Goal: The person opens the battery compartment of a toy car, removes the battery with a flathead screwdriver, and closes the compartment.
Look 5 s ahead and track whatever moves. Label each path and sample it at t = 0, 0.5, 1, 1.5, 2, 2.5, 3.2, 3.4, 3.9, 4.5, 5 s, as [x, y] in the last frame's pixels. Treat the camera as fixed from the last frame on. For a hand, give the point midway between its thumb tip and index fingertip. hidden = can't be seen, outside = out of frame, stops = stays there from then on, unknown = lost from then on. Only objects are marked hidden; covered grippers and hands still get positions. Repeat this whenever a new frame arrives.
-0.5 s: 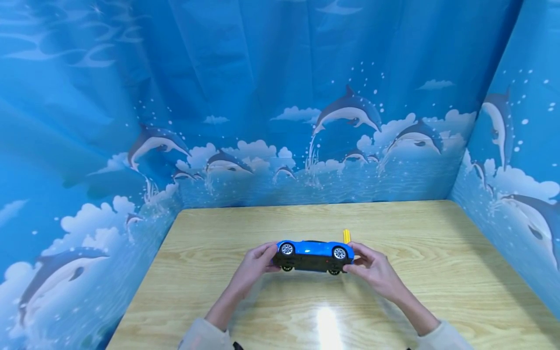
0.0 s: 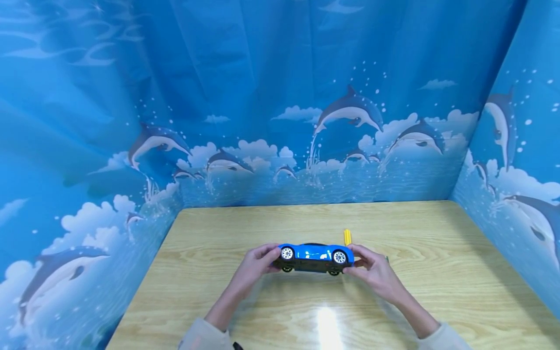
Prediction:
left hand: [281, 248] [281, 249] [280, 250] [280, 251] [280, 250] [281, 251] [280, 251] [280, 253] [277, 259] stops

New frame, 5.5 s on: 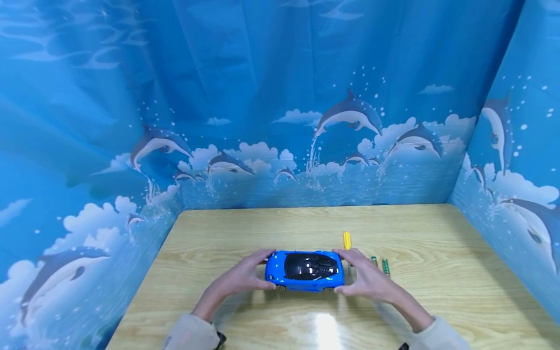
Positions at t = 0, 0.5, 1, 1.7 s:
left hand: [275, 267] [275, 271] [276, 277] [276, 278]

